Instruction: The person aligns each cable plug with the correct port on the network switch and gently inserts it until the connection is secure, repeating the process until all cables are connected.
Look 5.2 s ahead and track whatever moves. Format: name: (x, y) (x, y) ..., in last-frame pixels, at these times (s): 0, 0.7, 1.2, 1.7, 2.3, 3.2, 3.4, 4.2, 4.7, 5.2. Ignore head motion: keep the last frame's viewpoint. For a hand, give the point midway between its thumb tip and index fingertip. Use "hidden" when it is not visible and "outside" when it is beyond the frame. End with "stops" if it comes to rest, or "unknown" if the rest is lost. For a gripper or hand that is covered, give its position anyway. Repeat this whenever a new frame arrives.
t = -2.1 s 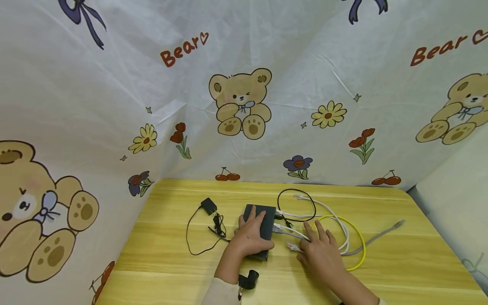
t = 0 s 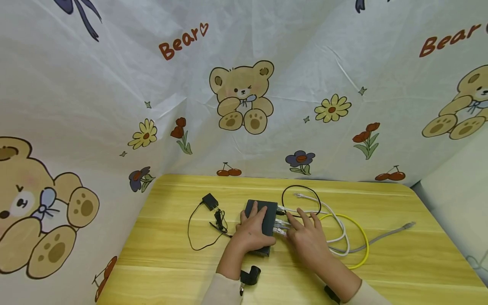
gray ethernet cable: (348, 252) (344, 248) (344, 244) (342, 247) (370, 246) stops
right hand: (291, 237) (288, 238) (288, 238) (290, 242) (310, 264) (330, 271) (328, 267) (323, 265) (315, 256) (303, 247)

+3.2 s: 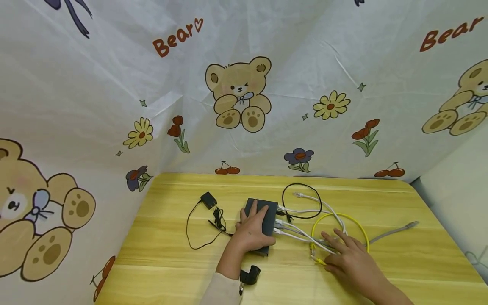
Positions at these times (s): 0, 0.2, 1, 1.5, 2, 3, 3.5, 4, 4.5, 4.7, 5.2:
yellow ethernet cable: (361, 226) (360, 226) (353, 227) (355, 228) (352, 227) (345, 226) stops
right hand: (329, 269) (327, 265) (321, 263) (314, 254) (302, 245) (287, 247) (285, 252) stops

